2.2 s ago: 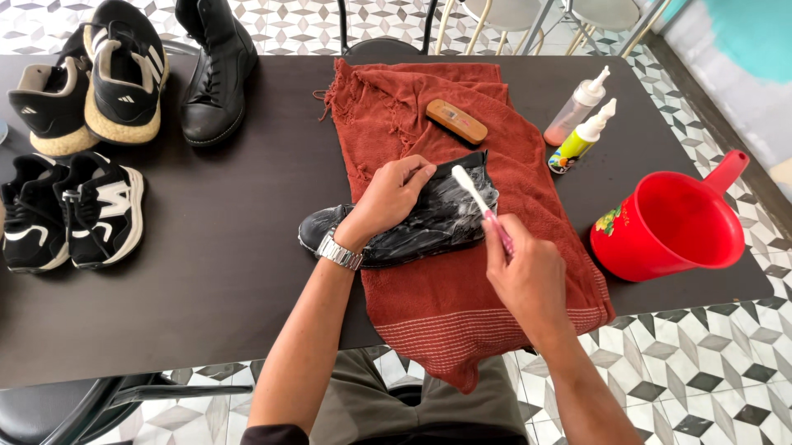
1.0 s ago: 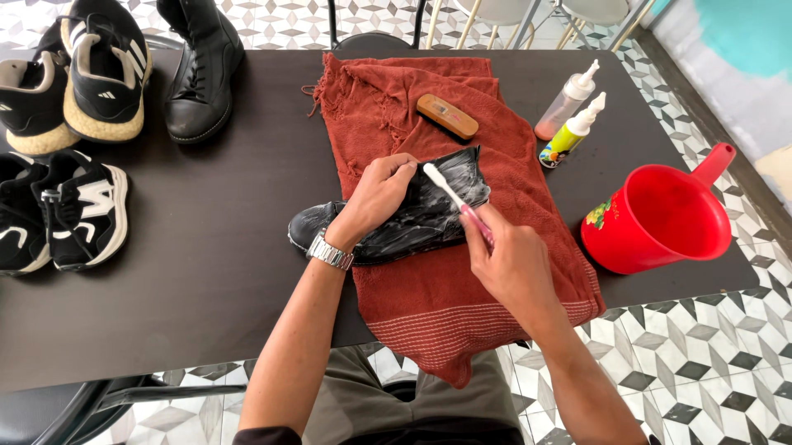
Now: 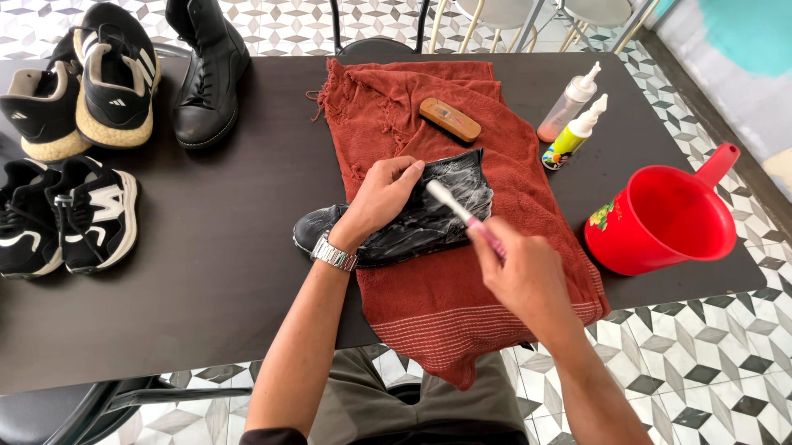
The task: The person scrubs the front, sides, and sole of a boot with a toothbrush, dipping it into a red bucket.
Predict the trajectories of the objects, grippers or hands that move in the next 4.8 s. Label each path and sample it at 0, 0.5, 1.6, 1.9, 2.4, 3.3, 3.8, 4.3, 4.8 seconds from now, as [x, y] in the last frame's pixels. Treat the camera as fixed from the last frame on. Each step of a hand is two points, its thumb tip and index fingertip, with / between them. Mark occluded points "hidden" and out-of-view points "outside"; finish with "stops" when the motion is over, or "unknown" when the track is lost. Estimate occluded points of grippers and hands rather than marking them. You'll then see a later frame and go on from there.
pink and white toothbrush: [469, 220] [466, 241] [461, 235] [464, 245] [466, 248] [483, 210] [489, 195] [508, 187] [501, 192]
right hand: [470, 237]/[477, 239] [464, 255]/[470, 264] [464, 249]/[470, 252] [467, 258]/[474, 263] [470, 263]/[478, 266] [479, 228]/[493, 239] [489, 210]/[501, 223] [506, 200]/[515, 217] [500, 201]/[505, 220]

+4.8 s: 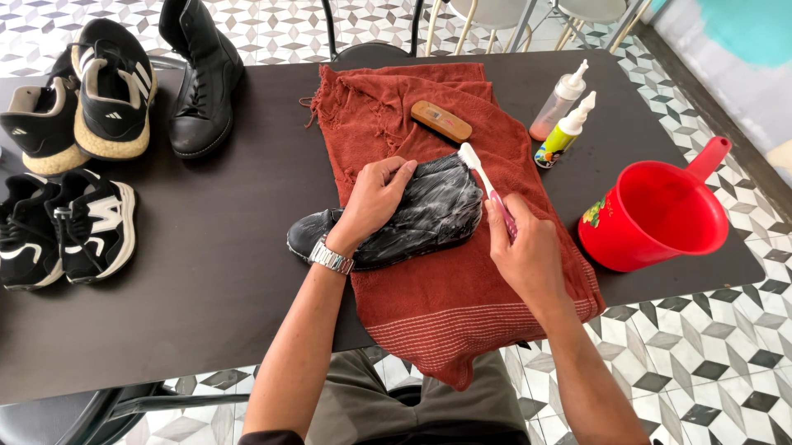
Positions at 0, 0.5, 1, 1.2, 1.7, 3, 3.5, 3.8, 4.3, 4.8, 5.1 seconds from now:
pink and white toothbrush: [491, 192] [489, 192] [451, 202] [440, 211] [456, 228] [445, 240] [436, 266] [434, 265] [419, 269] [458, 246] [467, 242]
left hand: [408, 164]/[414, 179] [408, 162]/[412, 180] [396, 150]/[421, 171] [394, 155]/[419, 174] [412, 165]/[415, 182] stops
right hand: [491, 201]/[497, 219] [486, 199]/[495, 220] [446, 218]/[459, 226] [442, 221]/[455, 231] [456, 244]/[465, 250] [440, 254]/[451, 265] [438, 281]/[449, 285] [437, 278]/[450, 285] [420, 282]/[435, 289] [457, 262]/[473, 271] [466, 256]/[481, 265]

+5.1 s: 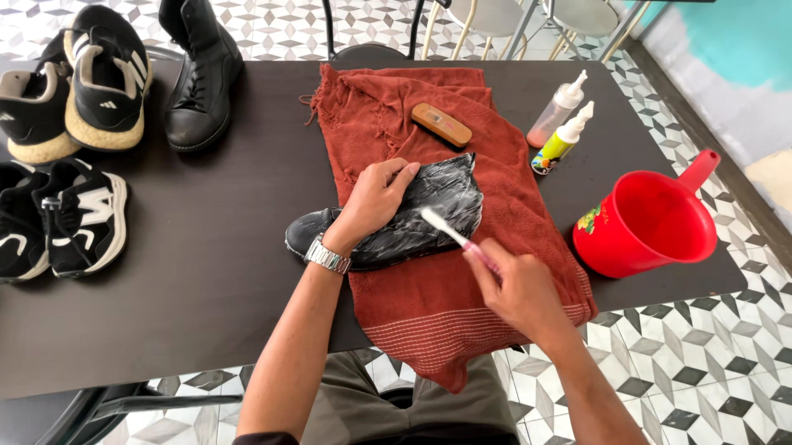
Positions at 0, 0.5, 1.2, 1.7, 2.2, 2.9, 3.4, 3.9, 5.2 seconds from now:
soapy black leather boot: [401, 222] [401, 225] [403, 221] [402, 224] [402, 223] [403, 223] [404, 222] [404, 223] [486, 188]
pink and white toothbrush: [467, 245] [475, 257] [495, 222] [494, 246] [505, 245] [493, 255] [509, 244] [489, 268] [567, 238]
left hand: [410, 164]/[416, 179] [411, 166]/[416, 182] [414, 165]/[416, 186] [413, 167]/[415, 184] [411, 166]/[415, 182] [412, 167]/[414, 184] [410, 165]/[414, 183] [411, 168]/[415, 184] [500, 123]/[497, 123]
right hand: [465, 258]/[479, 268] [476, 271]/[492, 284] [493, 233]/[500, 249] [493, 256]/[504, 268] [505, 257]/[515, 268] [492, 268]/[505, 277] [511, 255]/[523, 268] [494, 281]/[505, 289] [565, 247]/[549, 265]

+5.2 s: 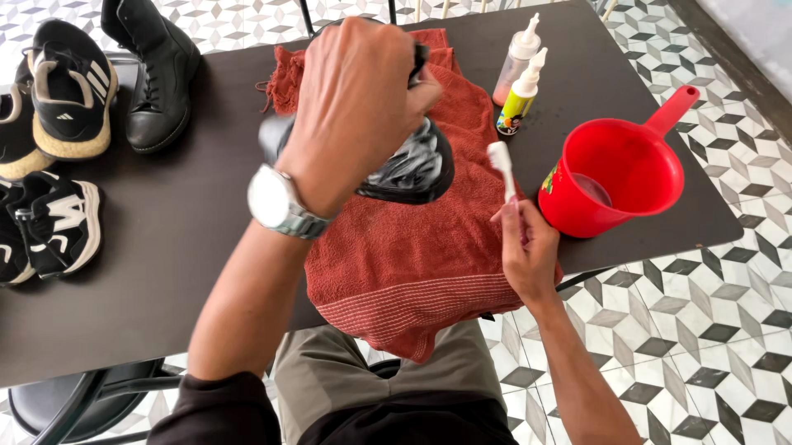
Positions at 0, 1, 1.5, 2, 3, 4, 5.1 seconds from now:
soapy black leather boot: [390, 155] [376, 167] [417, 188] [423, 189] [423, 188] [431, 181] [429, 178]
pink and white toothbrush: [511, 198] [467, 209] [439, 233] [387, 242] [365, 260] [398, 235] [406, 224]
left hand: [401, 82]/[377, 84] [348, 187]/[334, 206] [366, 185]/[351, 191] [339, 191]/[344, 183] [340, 194]/[345, 191] [341, 173]/[341, 178] [333, 160]/[336, 173]
right hand: [507, 208]/[496, 228] [468, 218]/[453, 218] [438, 240]/[435, 228] [392, 255]/[389, 237] [369, 278]/[371, 252] [402, 246]/[396, 230] [410, 235]/[405, 225]

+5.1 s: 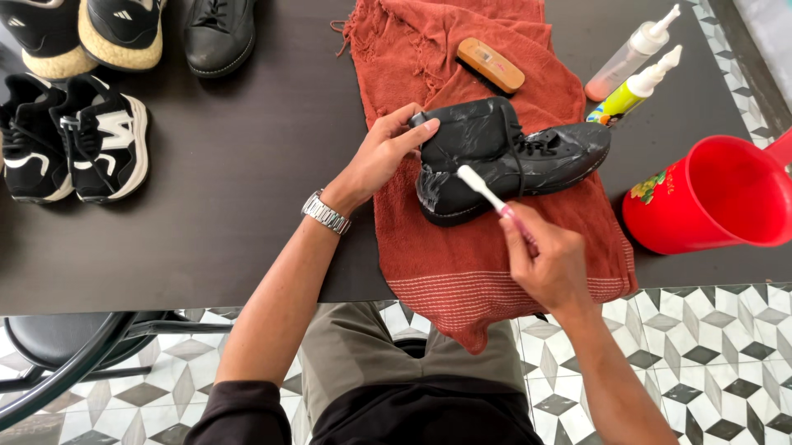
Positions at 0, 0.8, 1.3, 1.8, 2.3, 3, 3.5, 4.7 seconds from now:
soapy black leather boot: [502, 161] [500, 158] [499, 159] [498, 159] [489, 160] [460, 165] stops
pink and white toothbrush: [502, 208] [494, 210] [508, 204] [502, 210] [518, 223] outside [777, 211] outside
left hand: [436, 125]/[430, 139] [434, 123]/[428, 139] [434, 122]/[427, 139] [435, 123]/[428, 139] [452, 124]/[454, 118] [711, 224]/[726, 202] [699, 193]/[682, 195] [714, 188]/[696, 203]
right hand: [506, 220]/[500, 209] [497, 227]/[489, 221] [511, 220]/[505, 215] [506, 224]/[502, 221] [517, 238]/[516, 230] outside outside/[780, 225] outside

